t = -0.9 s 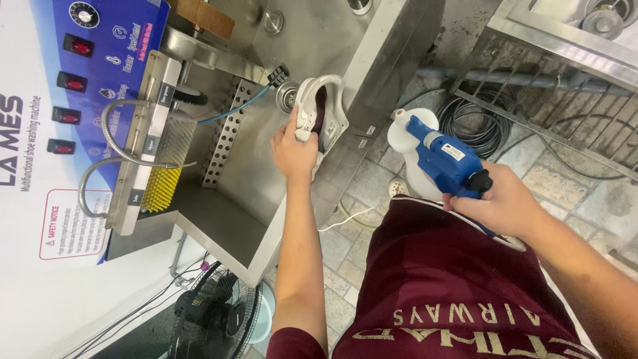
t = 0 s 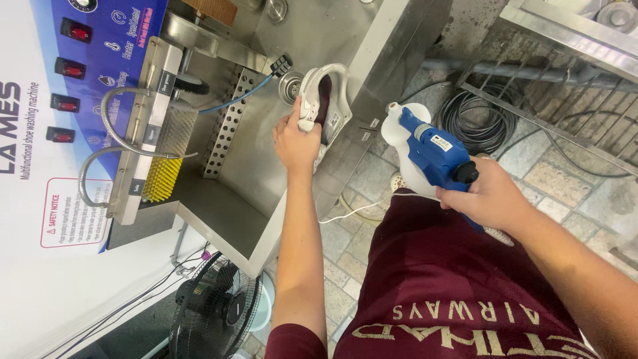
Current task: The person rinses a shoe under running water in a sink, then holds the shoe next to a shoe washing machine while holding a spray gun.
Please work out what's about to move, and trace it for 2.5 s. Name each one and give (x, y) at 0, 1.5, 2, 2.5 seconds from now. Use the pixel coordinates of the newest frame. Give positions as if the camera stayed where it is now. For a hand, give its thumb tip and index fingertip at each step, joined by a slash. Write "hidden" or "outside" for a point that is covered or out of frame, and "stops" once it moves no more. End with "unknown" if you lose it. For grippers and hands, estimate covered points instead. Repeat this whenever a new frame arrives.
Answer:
right hand: (441, 196)/(443, 190) (437, 193)/(437, 183) (436, 195)/(434, 184) (432, 198)/(431, 182)

